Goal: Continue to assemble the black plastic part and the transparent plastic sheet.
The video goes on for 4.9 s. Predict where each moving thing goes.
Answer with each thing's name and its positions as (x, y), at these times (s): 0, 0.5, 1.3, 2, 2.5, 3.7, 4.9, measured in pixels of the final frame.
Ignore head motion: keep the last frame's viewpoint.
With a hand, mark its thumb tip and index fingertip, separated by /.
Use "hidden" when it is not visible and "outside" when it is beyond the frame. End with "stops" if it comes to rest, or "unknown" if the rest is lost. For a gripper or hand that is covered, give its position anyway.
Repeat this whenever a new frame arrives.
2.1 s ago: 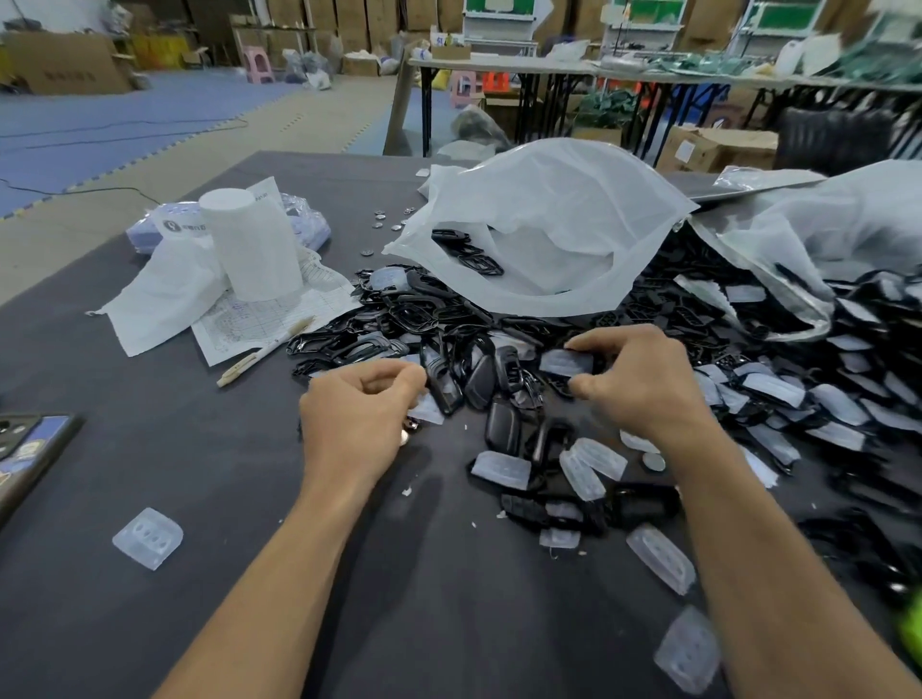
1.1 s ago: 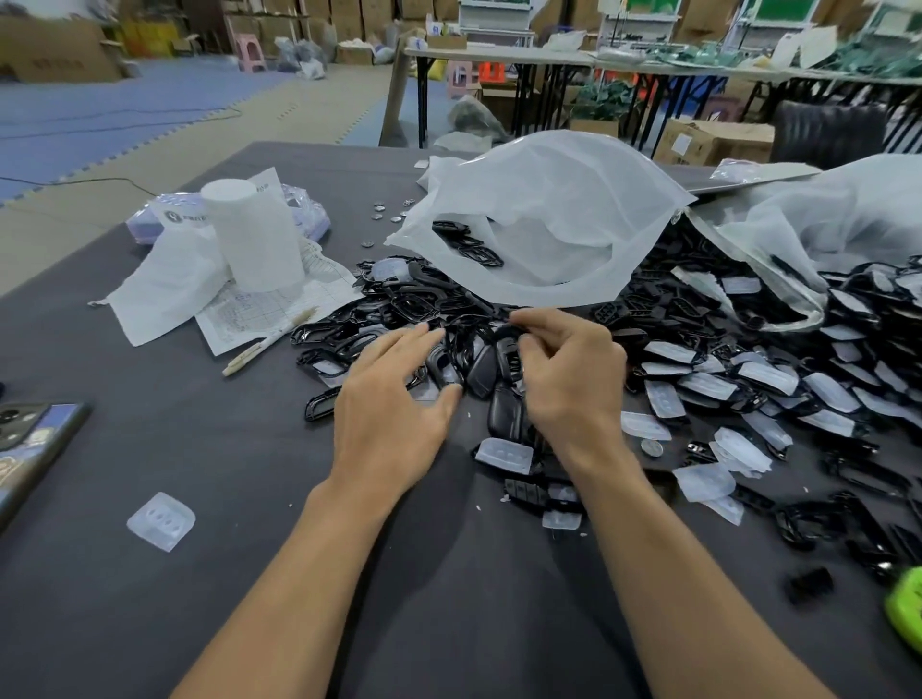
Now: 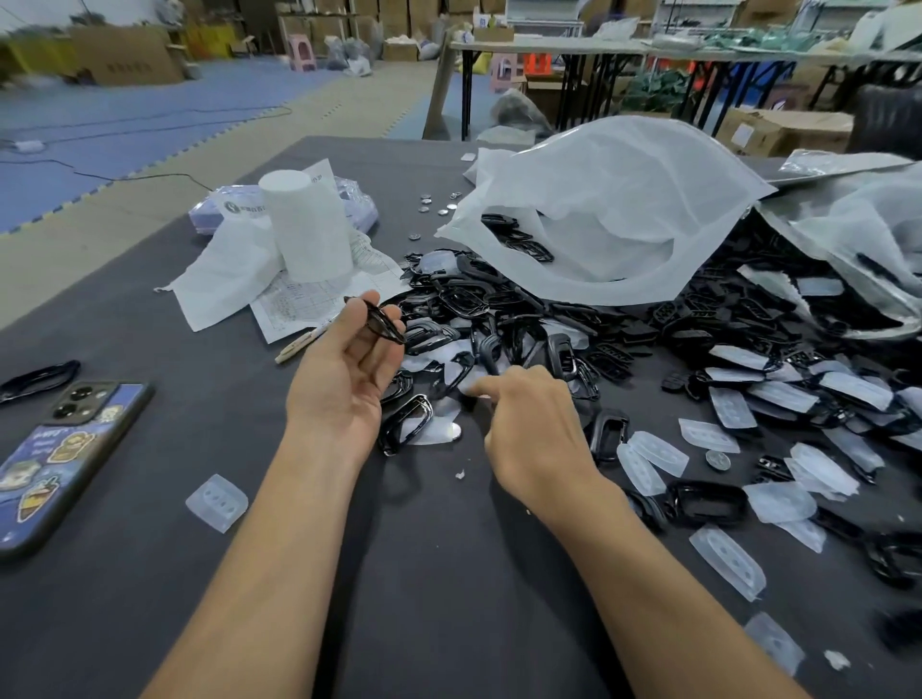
black plastic frame: (379, 320) (405, 325) (470, 360) (475, 363) (487, 371) (528, 356) (506, 378)
black plastic button insert: hidden hidden (512, 353) (509, 376) (517, 368) (531, 358) (509, 378)
left hand: (366, 302)/(380, 300) (394, 302)/(407, 300) (474, 397)/(485, 346) (484, 385)/(479, 346) (484, 387)/(486, 340) (516, 371)/(536, 348) (501, 367)/(504, 362)
right hand: (508, 422)/(457, 381) (458, 394)/(464, 384) (531, 347)/(521, 365) (528, 352)/(522, 365) (522, 370)/(525, 363) (535, 358)/(525, 362) (505, 381)/(509, 366)

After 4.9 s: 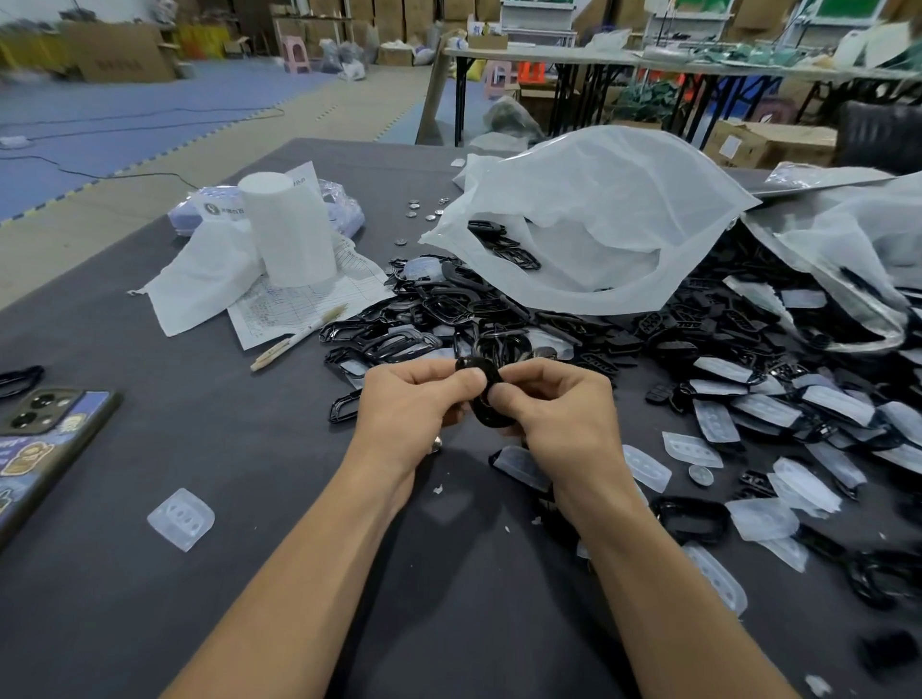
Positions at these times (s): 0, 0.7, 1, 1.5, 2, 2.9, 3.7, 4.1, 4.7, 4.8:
black plastic frame: (486, 391) (483, 389) (479, 400) (486, 382) (490, 387) (432, 352) (389, 347) (429, 369) (465, 383) (475, 381)
black plastic button insert: (488, 391) (486, 389) (482, 397) (487, 384) (492, 387) (432, 352) (389, 347) (429, 369) (466, 380) hidden
transparent plastic sheet: hidden hidden hidden hidden hidden (469, 391) (444, 399) (494, 375) (488, 427) (486, 424)
left hand: (481, 379)/(484, 374) (472, 374)/(475, 360) (478, 363)/(475, 364) (466, 382)/(477, 367) (479, 396)/(498, 382) (430, 354)/(451, 350) (385, 353)/(403, 348) (428, 358)/(441, 350) (455, 383)/(461, 395) (467, 393)/(487, 400)
right hand: (485, 393)/(489, 379) (487, 372)/(478, 378) (490, 382)/(470, 388) (497, 382)/(501, 374) (502, 380)/(498, 372) (504, 381)/(486, 368) (466, 395)/(462, 418) (519, 366)/(508, 370) (495, 402)/(472, 397) (493, 398)/(474, 392)

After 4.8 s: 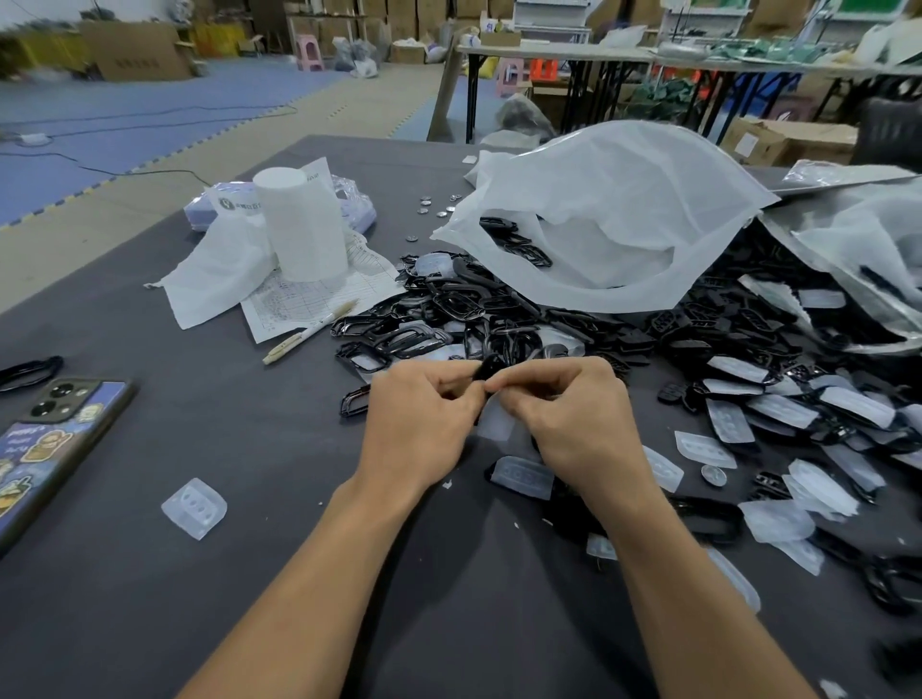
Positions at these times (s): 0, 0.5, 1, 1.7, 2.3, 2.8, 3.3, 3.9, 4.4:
black plastic frame: (487, 375) (502, 391) (507, 388) (509, 393) (509, 395) (500, 394) (495, 397) (502, 397) (501, 375)
transparent plastic sheet: (497, 418) (505, 387) (508, 383) (509, 387) (508, 389) (500, 388) (495, 394) (500, 394) (500, 373)
left hand: (478, 387)/(498, 394) (502, 379)/(520, 373) (501, 382)/(518, 380) (505, 390)/(524, 373) (506, 411)/(524, 379) (496, 372)/(507, 384) (497, 373)/(496, 362) (491, 379)/(498, 365) (476, 375)/(483, 370)
right hand: (504, 393)/(485, 386) (502, 359)/(515, 364) (509, 352)/(524, 368) (511, 358)/(507, 352) (509, 373)/(502, 366) (508, 381)/(497, 367) (503, 388)/(489, 372) (500, 385)/(489, 378) (522, 382)/(515, 365)

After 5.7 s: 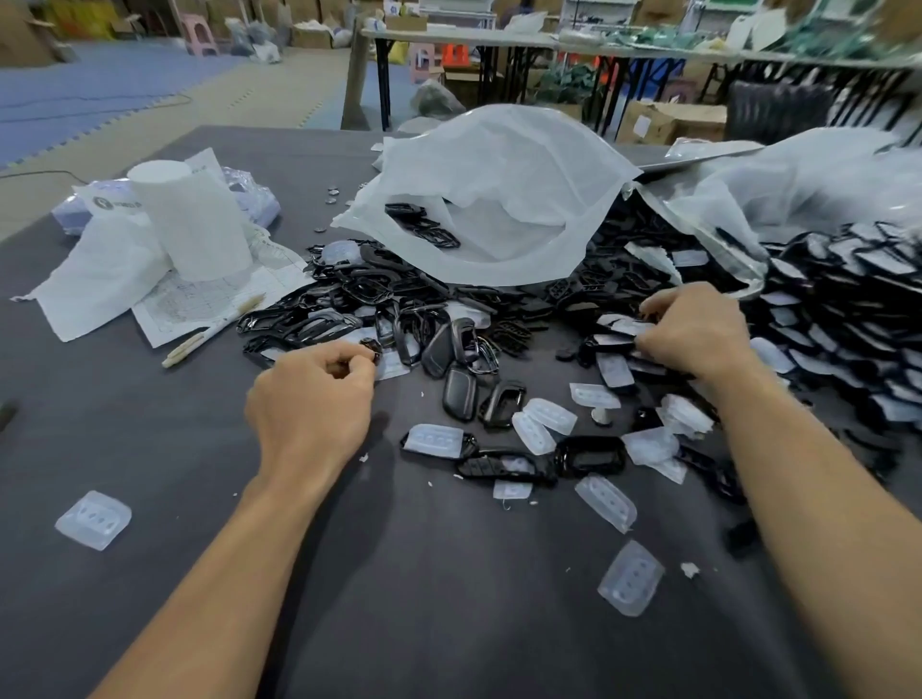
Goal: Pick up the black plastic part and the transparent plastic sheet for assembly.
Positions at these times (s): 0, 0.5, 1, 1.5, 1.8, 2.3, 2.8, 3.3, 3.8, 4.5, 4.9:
black plastic frame: hidden (364, 380) (377, 366) (393, 327) (395, 317) (414, 337) (425, 336) (382, 364) (343, 352) (378, 357) (401, 374)
black plastic button insert: hidden hidden (469, 332) (415, 348) (414, 339) (421, 340) (426, 337) (382, 364) (343, 352) (378, 357) hidden
transparent plastic sheet: hidden hidden hidden hidden (393, 375) (393, 375) (393, 375) (393, 375) (393, 375) (411, 321) (397, 333)
left hand: (358, 356)/(382, 361) (381, 383)/(392, 347) (382, 378)/(369, 322) (378, 345)/(366, 311) (375, 340)/(376, 320) (387, 350)/(391, 328) (404, 353)/(403, 349) (378, 355)/(376, 341) (340, 343)/(329, 327) (369, 340)/(362, 323) (397, 350)/(394, 333)
right hand: (651, 342)/(633, 315) (571, 355)/(548, 345) (468, 313)/(466, 310) (415, 358)/(425, 341) (411, 352)/(427, 340) (427, 348)/(431, 340) (419, 360)/(430, 347) (436, 362)/(401, 335) (414, 378)/(407, 378) (427, 357)/(439, 352) (416, 345)/(414, 356)

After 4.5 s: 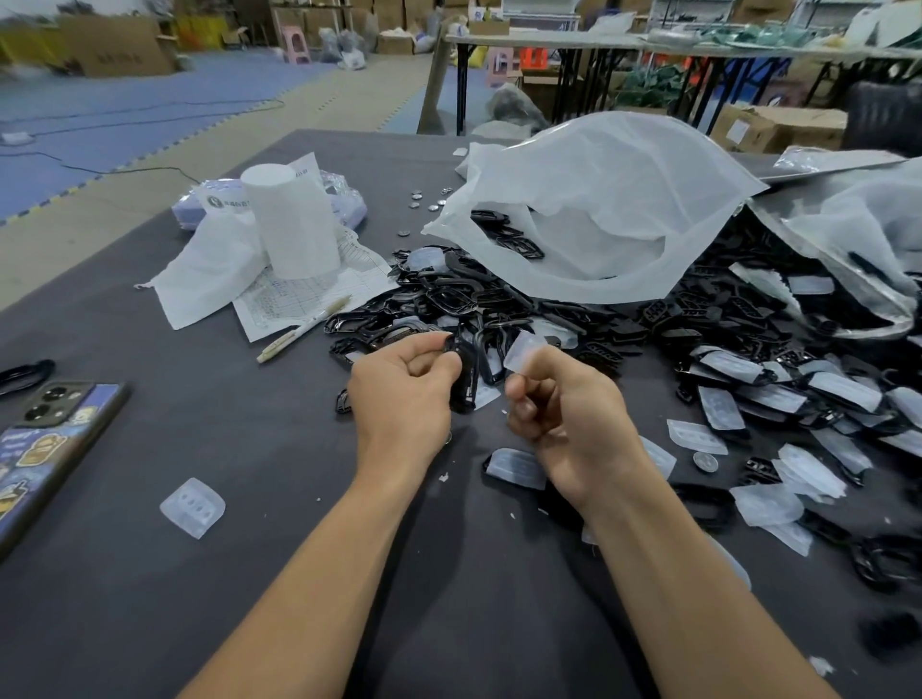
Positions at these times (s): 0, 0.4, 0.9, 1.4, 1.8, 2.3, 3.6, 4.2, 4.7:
black plastic frame: (462, 373) (483, 393) (483, 393) (497, 393) (504, 394) (509, 390) (501, 396) (500, 391) (504, 388)
transparent plastic sheet: (524, 352) (510, 363) (494, 403) (502, 394) (505, 389) (511, 389) (500, 398) (500, 397) (504, 391)
left hand: (453, 355)/(451, 338) (481, 367)/(479, 350) (477, 376)/(482, 354) (498, 372)/(497, 352) (498, 384)/(500, 358) (499, 384)/(504, 356) (487, 373)/(489, 366) (495, 374)/(505, 356) (495, 373)/(501, 355)
right hand: (516, 379)/(531, 377) (505, 365)/(505, 379) (485, 378)/(498, 422) (498, 364)/(507, 399) (498, 353)/(514, 399) (504, 348)/(526, 396) (504, 385)/(500, 386) (502, 405)/(496, 382) (527, 385)/(500, 373)

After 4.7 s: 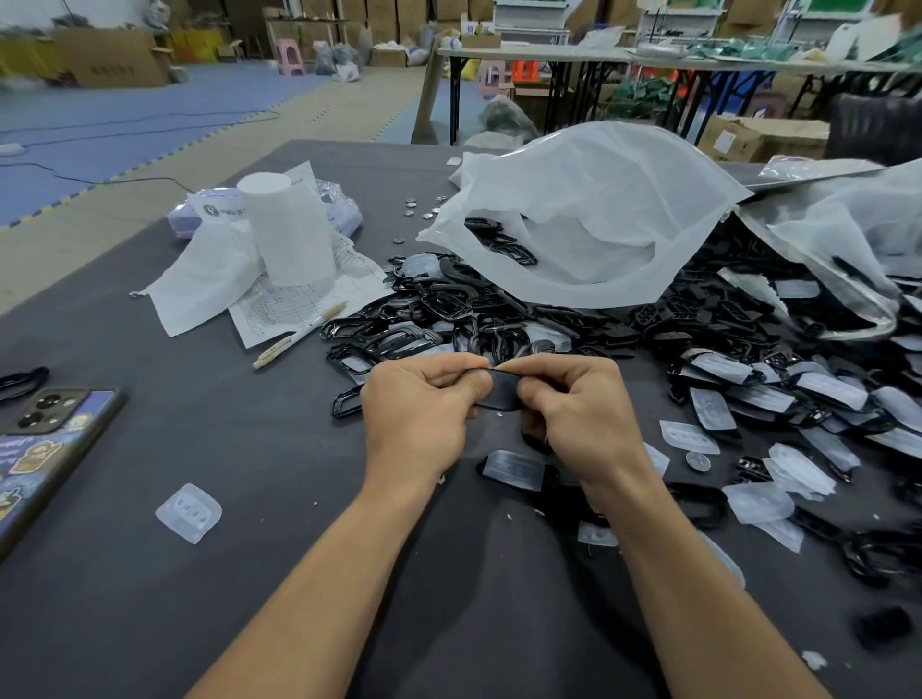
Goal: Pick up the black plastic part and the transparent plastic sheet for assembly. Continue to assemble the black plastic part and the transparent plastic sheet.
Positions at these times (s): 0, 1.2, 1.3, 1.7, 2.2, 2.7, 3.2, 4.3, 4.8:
black plastic frame: hidden hidden hidden hidden (472, 359) (371, 344) (446, 355) (508, 359) (521, 363)
black plastic button insert: hidden hidden hidden hidden hidden (612, 373) (602, 353) (512, 367) (522, 366)
left hand: (489, 374)/(495, 355) (464, 403)/(474, 365) (464, 402)/(474, 379) (439, 372)/(451, 335) (472, 365)/(474, 337) (388, 345)/(375, 334) (446, 363)/(449, 343) (484, 369)/(500, 338) (503, 378)/(516, 348)
right hand: (522, 386)/(494, 374) (569, 365)/(558, 353) (530, 369)/(535, 367) (589, 354)/(570, 321) (541, 358)/(528, 350) (608, 386)/(602, 350) (599, 363)/(597, 341) (509, 377)/(512, 403) (520, 361)/(525, 383)

